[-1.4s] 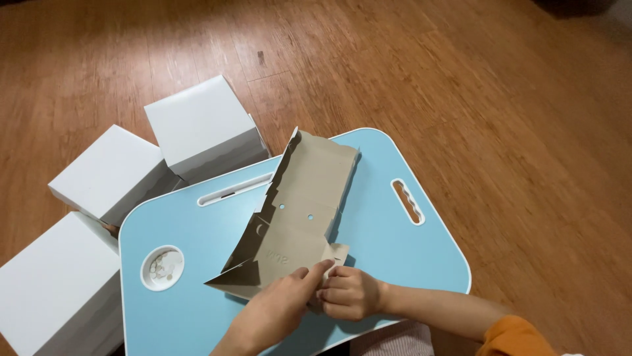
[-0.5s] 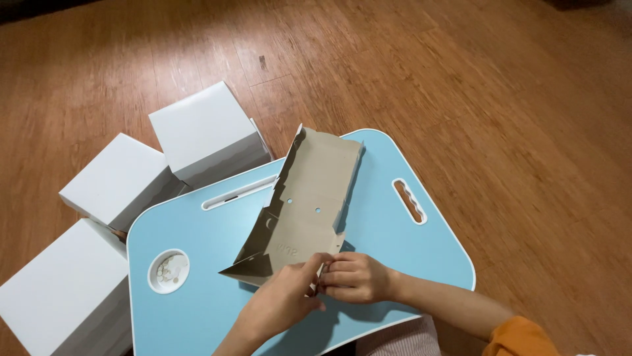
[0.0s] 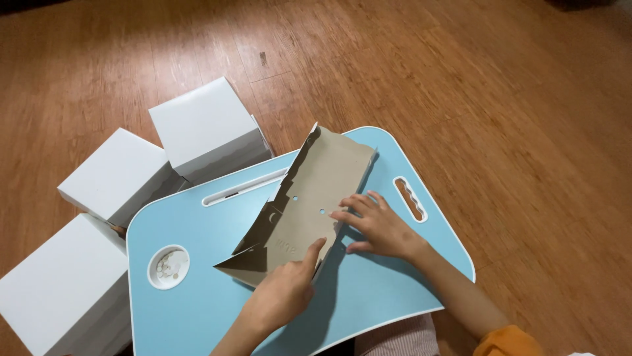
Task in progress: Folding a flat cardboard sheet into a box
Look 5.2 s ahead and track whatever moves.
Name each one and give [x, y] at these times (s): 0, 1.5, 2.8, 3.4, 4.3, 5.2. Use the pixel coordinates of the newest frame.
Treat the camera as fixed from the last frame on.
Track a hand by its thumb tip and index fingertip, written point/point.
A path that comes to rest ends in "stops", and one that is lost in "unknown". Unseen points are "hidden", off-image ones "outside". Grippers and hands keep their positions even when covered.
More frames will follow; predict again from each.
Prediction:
foldable cardboard box, brown inside: [306, 208] [295, 211] [301, 210] [297, 214] [295, 215] [288, 219]
left hand: [301, 287]/[323, 243] [286, 286]/[329, 250] [322, 270]/[334, 249] [320, 260]/[319, 252] [323, 254]/[324, 249] [320, 251]/[327, 240]
right hand: [345, 251]/[332, 217] [344, 245]/[328, 236] [338, 244]/[336, 247] [332, 253]/[338, 256] [332, 248]/[341, 260] [328, 253]/[337, 261]

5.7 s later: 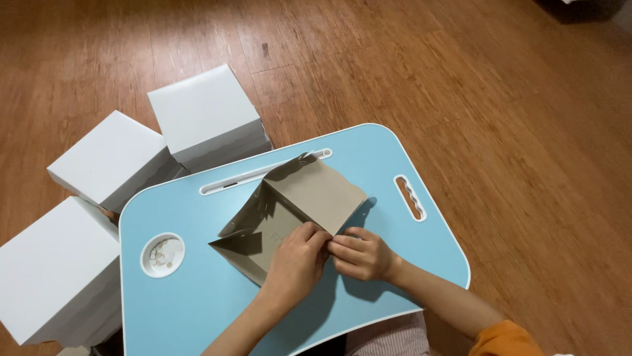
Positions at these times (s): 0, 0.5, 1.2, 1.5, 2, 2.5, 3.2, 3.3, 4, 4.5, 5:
foldable cardboard box, brown inside: [289, 213] [286, 214] [269, 229] [263, 228] [259, 225] [257, 226] [256, 236] [255, 237] [257, 239] [254, 244] [252, 249]
left hand: [321, 246]/[324, 242] [325, 253]/[330, 247] [279, 280]/[287, 276] [309, 266]/[303, 254] [295, 256]/[301, 261] [308, 254]/[304, 253] [316, 260]/[313, 256] [317, 264]/[315, 255] [334, 274]/[329, 249] [333, 269]/[325, 231] [328, 287]/[329, 239]
right hand: [332, 253]/[341, 260] [335, 247]/[330, 246] [355, 242]/[347, 238] [353, 227]/[347, 225] [353, 205]/[356, 198] [345, 222]/[343, 221] [347, 220]/[347, 226] [348, 219]/[347, 226] [347, 221]/[345, 230] [343, 227]/[342, 234] [338, 245]/[332, 241]

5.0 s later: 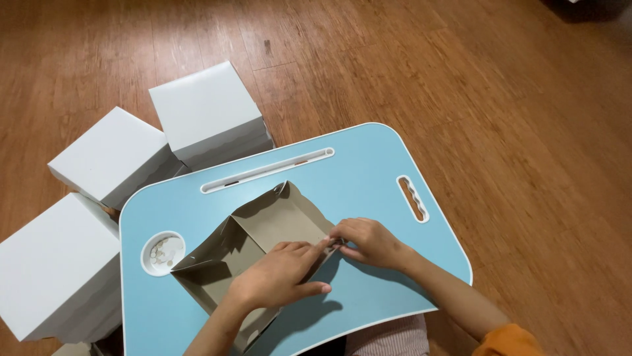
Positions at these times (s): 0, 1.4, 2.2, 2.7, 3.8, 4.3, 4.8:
foldable cardboard box, brown inside: [253, 249] [274, 286] [298, 268] [356, 305] [306, 221] [328, 195] [324, 189]
left hand: [329, 289]/[330, 240] [307, 299]/[304, 253] [327, 326]/[343, 293] [285, 304]/[295, 314] [272, 236]/[272, 182] [291, 277]/[292, 229] [319, 267]/[317, 265]
right hand: [339, 245]/[333, 242] [355, 271]/[351, 274] [378, 259]/[373, 247] [437, 259]/[389, 250] [352, 277]/[362, 286] [330, 261]/[335, 265] [336, 260]/[338, 258]

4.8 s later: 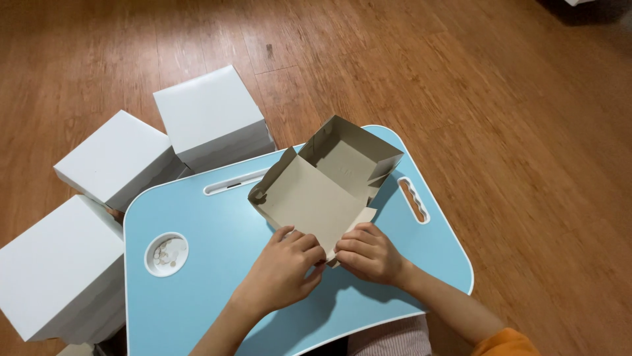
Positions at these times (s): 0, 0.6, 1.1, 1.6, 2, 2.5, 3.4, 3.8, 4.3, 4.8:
foldable cardboard box, brown inside: [326, 188] [326, 189] [325, 187] [326, 184] [315, 187] [282, 212] [280, 220] [281, 227] [282, 229] [281, 223]
left hand: [321, 265]/[319, 263] [334, 259]/[328, 258] [336, 262]/[336, 258] [321, 255]/[331, 251] [273, 266]/[296, 250] [322, 254]/[320, 232] [299, 257]/[309, 257] [310, 256]/[316, 263] [326, 255]/[326, 261] [316, 260]/[321, 261]
right hand: [338, 258]/[340, 256] [343, 265]/[349, 263] [340, 262]/[347, 263] [338, 248]/[346, 232] [362, 219]/[352, 199] [344, 234]/[343, 237] [336, 253]/[334, 257] [334, 262]/[336, 266] stops

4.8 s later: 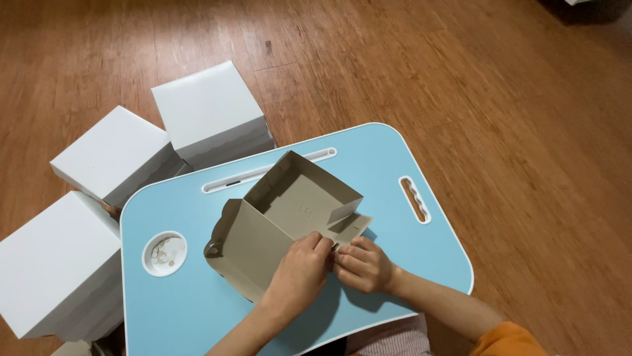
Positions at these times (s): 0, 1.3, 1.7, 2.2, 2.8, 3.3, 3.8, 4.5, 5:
left hand: [316, 259]/[321, 260] [316, 249]/[329, 251] [310, 247]/[329, 240] [324, 247]/[328, 240] [327, 252]/[327, 246] [324, 254]/[323, 251] [299, 268]/[330, 245] [318, 257]/[324, 241] [318, 246]/[320, 249]
right hand: [334, 263]/[341, 268] [334, 257]/[341, 265] [330, 251]/[332, 254] [334, 261]/[336, 260] [336, 263]/[334, 260] [332, 264]/[334, 265] [330, 254]/[337, 260] [326, 255]/[329, 254] [327, 256]/[327, 251]

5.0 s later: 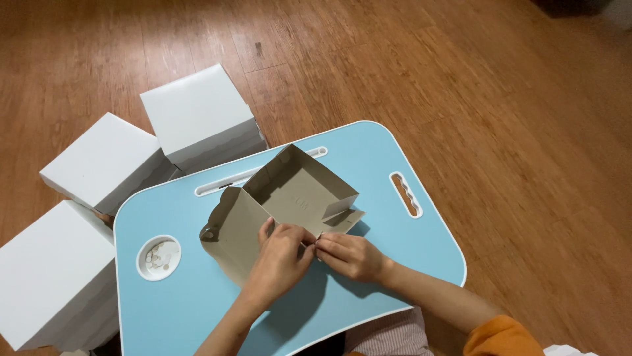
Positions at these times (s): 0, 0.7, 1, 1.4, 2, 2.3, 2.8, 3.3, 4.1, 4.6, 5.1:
foldable cardboard box, brown inside: [276, 212] [278, 216] [280, 218] [273, 215] [272, 213] [275, 213] [277, 210] [275, 216] [255, 235] [253, 263] [278, 251]
left hand: [311, 246]/[313, 248] [312, 244]/[313, 248] [314, 245]/[316, 249] [309, 247]/[313, 245] [311, 237]/[316, 236] [318, 239]/[321, 233] [324, 243]/[322, 237] [311, 253]/[310, 251] [328, 257]/[322, 231] [327, 255]/[326, 242] [317, 290]/[330, 290]
right hand: [319, 255]/[319, 250] [324, 255]/[321, 253] [323, 254]/[323, 253] [321, 250]/[326, 254] [323, 245]/[321, 240] [324, 245]/[324, 246] [331, 238]/[332, 236] [351, 213]/[344, 211] [332, 239]/[336, 244] [332, 240]/[332, 241] [346, 271]/[345, 257]

